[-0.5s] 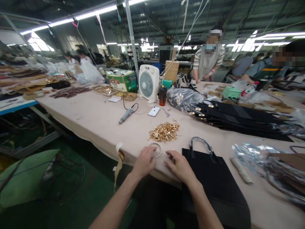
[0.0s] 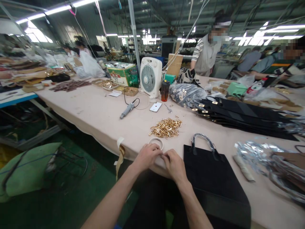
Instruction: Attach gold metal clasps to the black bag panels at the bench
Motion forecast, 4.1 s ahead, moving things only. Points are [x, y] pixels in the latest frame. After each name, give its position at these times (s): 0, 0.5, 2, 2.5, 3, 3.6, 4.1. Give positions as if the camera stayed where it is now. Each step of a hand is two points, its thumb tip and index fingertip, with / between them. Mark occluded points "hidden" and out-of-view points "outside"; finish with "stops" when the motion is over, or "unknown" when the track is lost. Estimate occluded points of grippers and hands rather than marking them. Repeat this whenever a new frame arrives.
gold twist-lock clasp: hidden hidden hidden [195, 139] [200, 149] stops
left hand: [159, 154]/[163, 154] [162, 154]/[164, 154] [179, 131]/[179, 131] [197, 138]/[196, 137] [200, 148]/[200, 149] [200, 151]/[201, 153] [198, 149]/[197, 148]
right hand: [164, 155]/[164, 158] [164, 155]/[162, 152] [206, 150]/[205, 150] [210, 150]/[209, 150] [205, 151]/[202, 151] [202, 154]/[201, 154] [203, 152]/[203, 151]

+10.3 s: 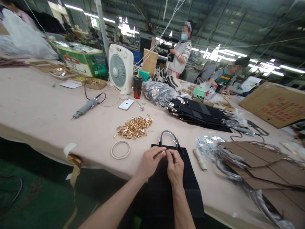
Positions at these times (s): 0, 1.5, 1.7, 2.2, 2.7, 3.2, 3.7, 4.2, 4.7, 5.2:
gold twist-lock clasp: [164, 151] hidden [179, 149] [180, 150] [178, 150] stops
left hand: [165, 153]/[167, 150] [166, 155]/[171, 150] [163, 154]/[163, 142] [160, 150]/[152, 137] [165, 149]/[169, 152] [165, 151]/[169, 151] [164, 150]/[168, 151] stops
right hand: [169, 153]/[166, 154] [169, 153]/[166, 148] [179, 152]/[180, 147] [179, 151]/[180, 146] [179, 153]/[179, 149] [179, 154]/[177, 149] [179, 155]/[176, 150] [177, 155]/[173, 150] stops

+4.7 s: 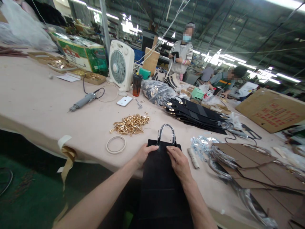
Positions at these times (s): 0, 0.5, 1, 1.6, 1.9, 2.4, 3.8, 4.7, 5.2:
black bag panel with handle: [163, 183] [164, 184] [165, 183] [166, 183] [163, 180] [163, 172] [173, 182] [161, 184] [161, 183]
gold twist-lock clasp: [171, 148] [171, 149] [170, 149] [169, 150] [166, 150] [163, 151] [165, 149] stops
small gold metal fitting: hidden hidden hidden hidden hidden hidden [130, 114] [153, 149] [153, 148]
left hand: [159, 148]/[161, 149] [160, 148]/[162, 150] [159, 147]/[161, 149] [160, 148]/[162, 149] [161, 152]/[162, 148] [154, 148]/[152, 149] [151, 143]/[155, 141] [149, 141]/[151, 140] [149, 142]/[152, 139]
right hand: [170, 153]/[165, 147] [170, 153]/[165, 147] [169, 153]/[165, 146] [168, 162]/[165, 148] [167, 161]/[164, 148] [164, 162]/[163, 152] [130, 115]/[130, 116] [155, 153]/[155, 151] [155, 153]/[155, 149]

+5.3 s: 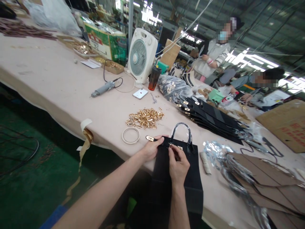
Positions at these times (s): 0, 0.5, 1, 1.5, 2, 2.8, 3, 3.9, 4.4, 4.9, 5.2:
black bag panel with handle: [175, 181] [175, 182] [174, 182] [174, 184] [176, 185] [177, 173] [177, 170] [180, 181] [178, 187] stops
small gold metal fitting: hidden hidden hidden hidden hidden hidden hidden [165, 136] [175, 147] [176, 150] [178, 150]
right hand: [171, 150]/[171, 145] [168, 149]/[169, 144] [167, 149]/[168, 145] [166, 148]/[165, 144] [166, 149]/[166, 144] [137, 125]/[134, 124] [129, 123]/[127, 125] [163, 137]/[168, 133] [178, 149]/[177, 147] [179, 151]/[177, 150] [180, 151]/[179, 150]

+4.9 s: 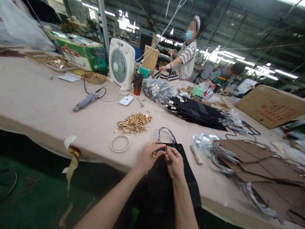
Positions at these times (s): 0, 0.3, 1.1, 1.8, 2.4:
black bag panel with handle: [171, 184] [172, 183] [170, 179] stops
small gold metal fitting: [165, 148] [167, 148] [193, 147] [184, 148] [184, 147]
left hand: [164, 152]/[166, 146] [164, 151]/[165, 145] [177, 145]/[179, 146] [175, 142]/[173, 142] [179, 142]/[174, 145]
right hand: [168, 149]/[167, 148] [169, 149]/[169, 148] [193, 151]/[192, 150] [184, 148]/[184, 148] [185, 148]/[184, 148]

